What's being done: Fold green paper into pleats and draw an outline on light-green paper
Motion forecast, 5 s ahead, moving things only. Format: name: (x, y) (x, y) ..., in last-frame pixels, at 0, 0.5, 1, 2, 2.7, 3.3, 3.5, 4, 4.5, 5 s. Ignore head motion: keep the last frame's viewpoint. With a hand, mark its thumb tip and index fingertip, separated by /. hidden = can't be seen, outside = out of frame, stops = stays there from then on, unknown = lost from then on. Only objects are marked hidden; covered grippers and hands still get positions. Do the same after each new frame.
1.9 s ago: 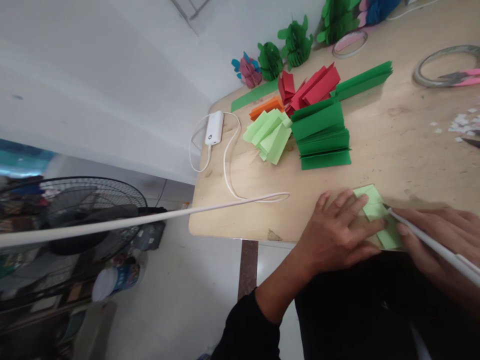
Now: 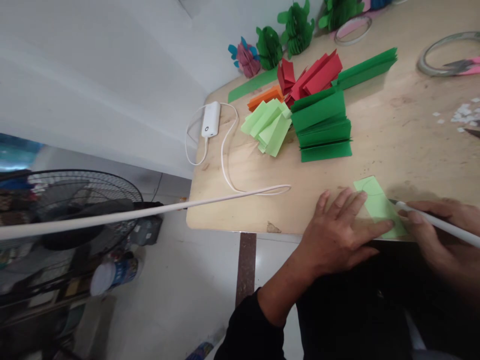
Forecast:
white pen: (439, 223) (439, 225) (439, 225) (438, 226) (436, 228) (436, 231) (436, 232) (437, 236) (440, 241) (445, 247)
right hand: (406, 213)/(407, 202) (405, 213)/(412, 201) (404, 213)/(410, 202) (403, 214)/(409, 206) (402, 216)/(406, 207) (405, 220)/(406, 212) (402, 220)/(405, 212) (404, 224)/(406, 216) (406, 228)/(408, 222) (415, 235)/(415, 227)

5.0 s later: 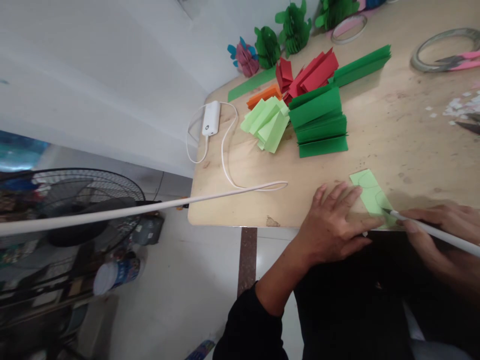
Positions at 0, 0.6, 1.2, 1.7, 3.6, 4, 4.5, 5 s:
white pen: (435, 233) (442, 235) (456, 237) (457, 233) (444, 209) (423, 180) (412, 163) (412, 163)
left hand: (372, 242)/(381, 219) (371, 242)/(382, 219) (372, 242)/(381, 219) (373, 243)/(381, 218) (373, 239)/(379, 211) (370, 237)/(377, 214) (379, 236)/(388, 221) (379, 235)/(383, 225)
right hand: (407, 223)/(407, 215) (421, 230)/(417, 218) (437, 236)/(430, 223) (435, 231)/(428, 210) (440, 206)/(425, 169) (427, 174)/(405, 144) (429, 175)/(419, 139) (423, 234)/(415, 207)

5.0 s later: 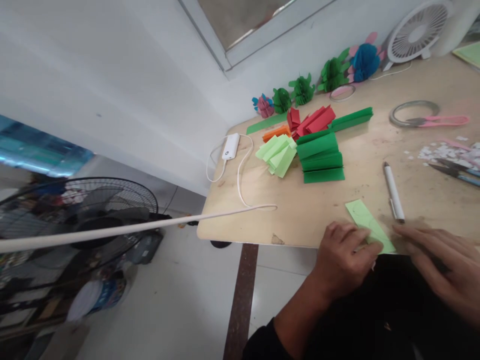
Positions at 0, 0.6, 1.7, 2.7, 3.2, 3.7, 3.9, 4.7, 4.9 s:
white pen: (394, 192) (394, 192) (394, 192) (384, 195) (439, 191) (427, 214) (421, 226) (416, 226) (415, 225)
flat folded light-green paper: (370, 226) (370, 227) (370, 219) stops
left hand: (375, 256)/(378, 247) (373, 247)/(366, 230) (367, 238)/(367, 218) (367, 237)/(365, 217) (368, 237)/(366, 218) (370, 239)/(366, 215) (374, 241)/(366, 214) (379, 238)/(364, 213) (379, 238)/(364, 213)
right hand: (411, 254)/(398, 227) (415, 217)/(407, 201) (432, 214)/(426, 198) (397, 184)/(384, 184) (415, 193)/(418, 184) unknown

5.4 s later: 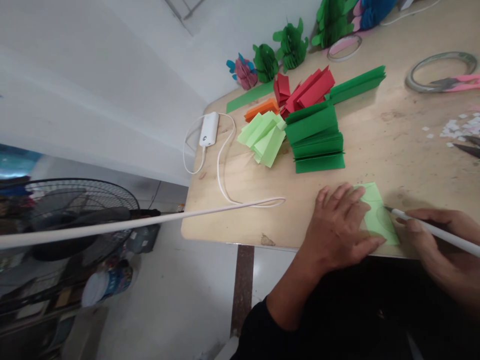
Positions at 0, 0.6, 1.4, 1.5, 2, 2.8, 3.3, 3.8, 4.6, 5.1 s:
white pen: (437, 232) (435, 234) (437, 239) (437, 239) (435, 243) (440, 253) (450, 265) (459, 271) (474, 272) (479, 222)

